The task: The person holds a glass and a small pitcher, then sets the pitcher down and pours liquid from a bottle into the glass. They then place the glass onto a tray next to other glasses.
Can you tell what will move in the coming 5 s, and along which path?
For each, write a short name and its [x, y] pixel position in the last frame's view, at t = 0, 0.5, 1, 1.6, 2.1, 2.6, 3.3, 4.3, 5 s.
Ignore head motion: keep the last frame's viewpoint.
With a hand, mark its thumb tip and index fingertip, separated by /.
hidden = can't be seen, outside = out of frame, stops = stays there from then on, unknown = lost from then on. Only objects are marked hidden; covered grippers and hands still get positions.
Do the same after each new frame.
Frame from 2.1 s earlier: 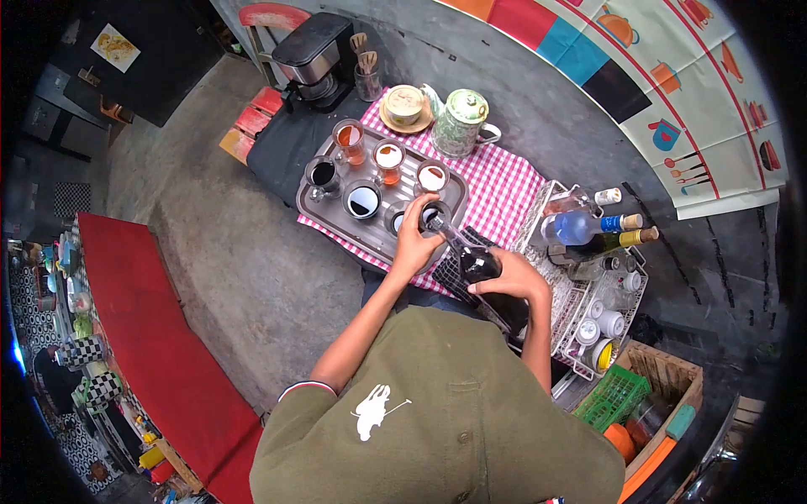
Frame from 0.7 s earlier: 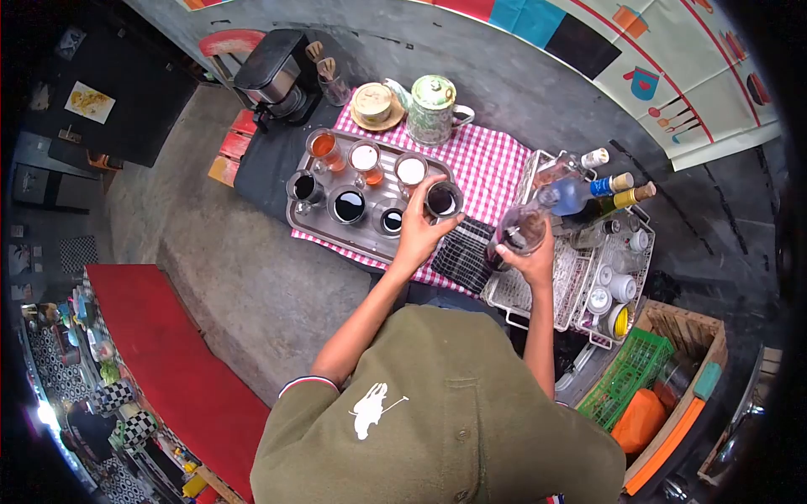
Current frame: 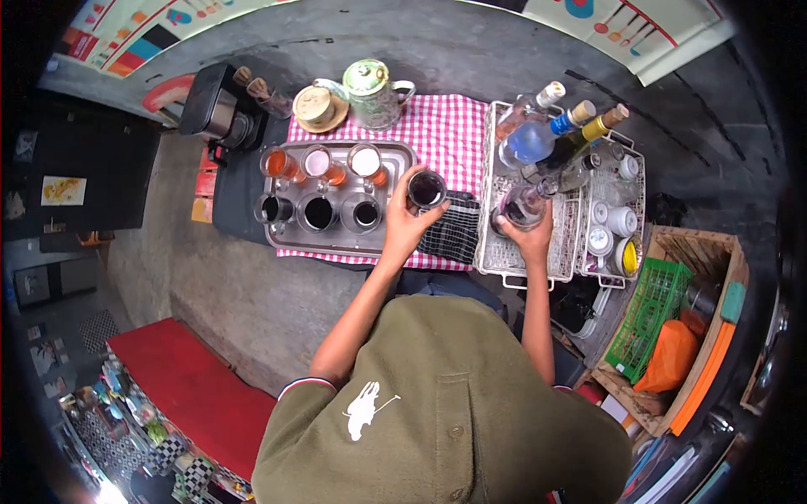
small clear drinking glass: [425, 190] [449, 190] [459, 193] [472, 203] [480, 224] [451, 241] [400, 257] [378, 241] [379, 242]
left hand: [447, 207]/[425, 167] [467, 207]/[453, 168] [476, 211]/[464, 171] [487, 224]/[478, 183] [487, 248]/[490, 205] [451, 263]/[465, 223] [392, 284]/[416, 237] [360, 239]/[362, 186] [355, 240]/[363, 189]
right hand: [498, 218]/[533, 189] [502, 220]/[529, 204] [502, 224]/[535, 205] [520, 238]/[560, 230] [472, 261]/[506, 229] [433, 256]/[472, 237] [380, 256]/[420, 248] [363, 241]/[393, 229] [363, 243]/[395, 233]

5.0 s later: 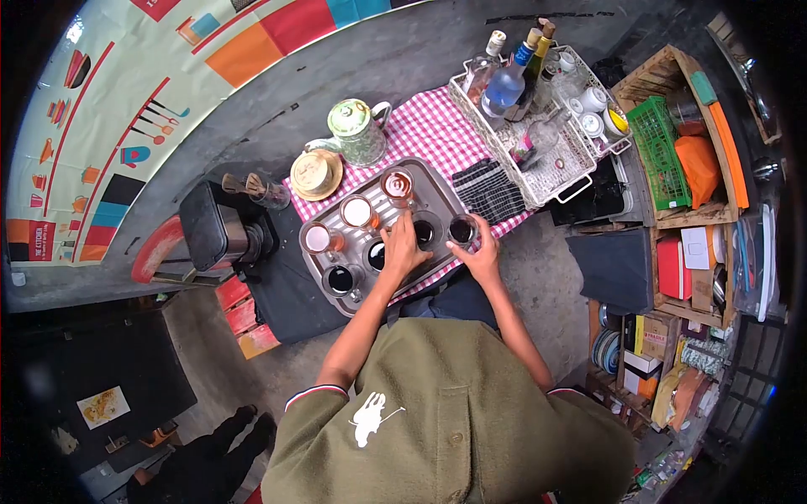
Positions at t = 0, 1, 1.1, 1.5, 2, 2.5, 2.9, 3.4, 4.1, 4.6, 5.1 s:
small clear drinking glass: [462, 232] [469, 226] [470, 226] [470, 227] [466, 230] [466, 229] [460, 229] [454, 228] [448, 229] stops
wide round glass of dark drink: [422, 231] [440, 228] [442, 228] [446, 229] [445, 229] [446, 230] [442, 230] [435, 229] [431, 230] [427, 229] [424, 230]
left hand: [428, 256]/[407, 210] [454, 257]/[421, 198] [455, 257]/[419, 198] [460, 257]/[431, 200] [462, 258]/[430, 200] [462, 259]/[429, 197] [459, 258]/[429, 199] [452, 256]/[422, 199] [449, 258]/[417, 201] [446, 258]/[412, 201] [443, 256]/[411, 200]
right hand: [449, 243]/[469, 215] [455, 244]/[477, 206] [456, 244]/[478, 206] [456, 244]/[477, 206] [454, 247]/[471, 207] [454, 246]/[472, 206] [451, 248]/[470, 209] [445, 246]/[460, 207] [442, 248]/[452, 207] [438, 247]/[447, 208] [437, 246]/[444, 205]

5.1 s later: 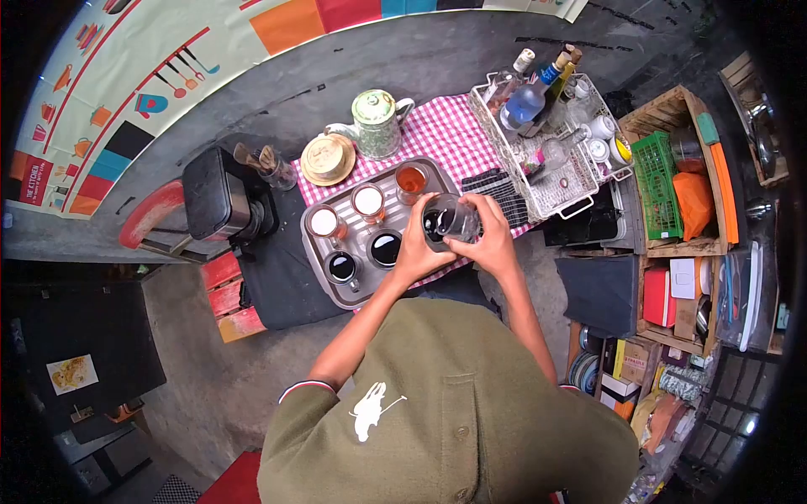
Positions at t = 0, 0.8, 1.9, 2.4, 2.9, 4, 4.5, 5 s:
small clear drinking glass: [460, 220] [457, 221] [459, 223] [459, 227] [460, 231] [465, 247] stops
wide round glass of dark drink: [440, 223] hidden [440, 225] [441, 228] [443, 233] [449, 252] stops
right hand: [452, 240]/[465, 200] [449, 241]/[461, 200] [450, 244]/[462, 203] [452, 247]/[462, 208] [453, 251]/[463, 212] [462, 268]/[467, 229] [468, 274]/[468, 233] [468, 271]/[472, 231]

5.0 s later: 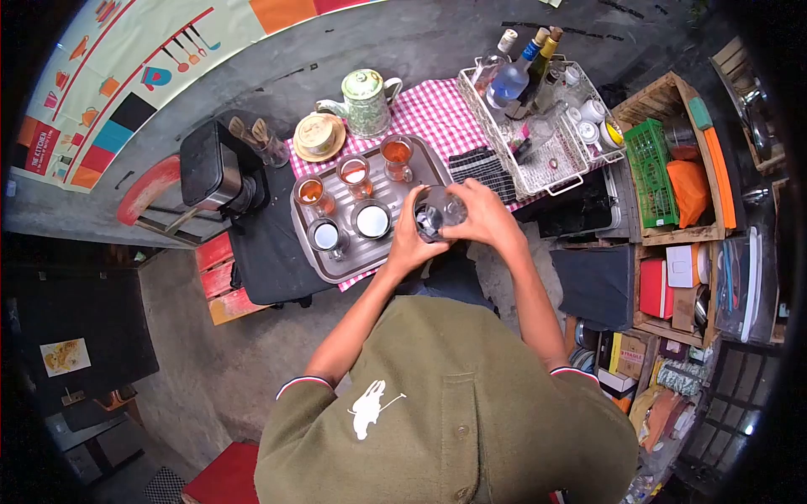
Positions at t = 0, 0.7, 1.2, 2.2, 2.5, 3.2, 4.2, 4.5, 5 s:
small clear drinking glass: [445, 208] [466, 189] [471, 178] [470, 168] [470, 172] [472, 178] [500, 146] [496, 138] [495, 136]
wide round glass of dark drink: [431, 215] [425, 207] [420, 203] stops
left hand: [448, 240]/[421, 186] [442, 227]/[406, 184] [434, 220]/[396, 183] [436, 211]/[399, 185] [437, 206]/[405, 185] [434, 206]/[401, 180] [510, 161]/[486, 134] [512, 149]/[488, 124] [509, 146]/[489, 123]
right hand: [447, 232]/[451, 192] [454, 201]/[469, 184] [464, 189]/[472, 173] [467, 180]/[468, 163] [468, 185]/[466, 166] [470, 195]/[466, 170] [514, 158]/[502, 128] [564, 120]/[560, 114] [530, 146]/[543, 116]

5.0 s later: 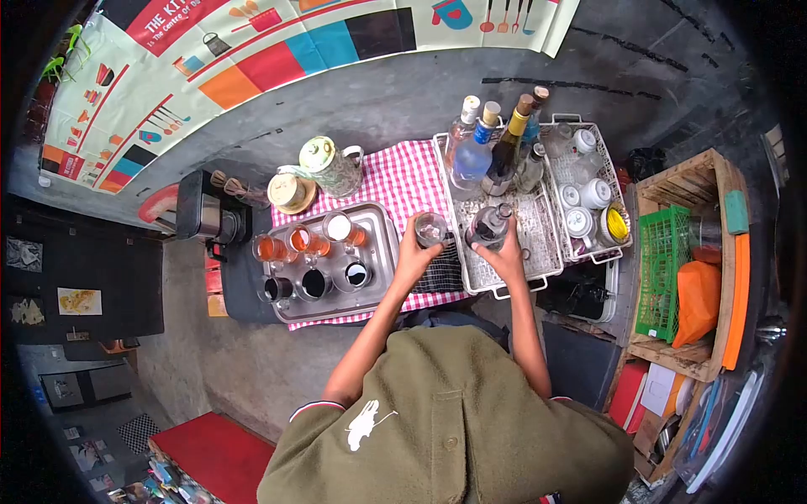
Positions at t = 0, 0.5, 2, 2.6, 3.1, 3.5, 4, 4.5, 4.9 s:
small clear drinking glass: [430, 231] [435, 225] [409, 240] [406, 245] [401, 246] [402, 247] [400, 247] [403, 247] [414, 247]
clear bottle of dark drink with pink label: [488, 227] [489, 226] [467, 254] [469, 270] [464, 276] [464, 278] [463, 282] [464, 286] [471, 290]
left hand: [443, 245]/[428, 214] [449, 240]/[434, 209] [431, 254]/[411, 219] [424, 259]/[403, 223] [419, 259]/[398, 226] [419, 260]/[398, 228] [415, 261]/[397, 228] [416, 261]/[402, 227] [426, 262]/[414, 227]
right hand: [474, 245]/[504, 208] [468, 236]/[505, 210] [458, 285]/[463, 244] [466, 299]/[466, 260] [463, 303]/[463, 269] [460, 306]/[464, 273] [458, 305]/[458, 276] [454, 309]/[459, 281] [460, 310]/[463, 283]

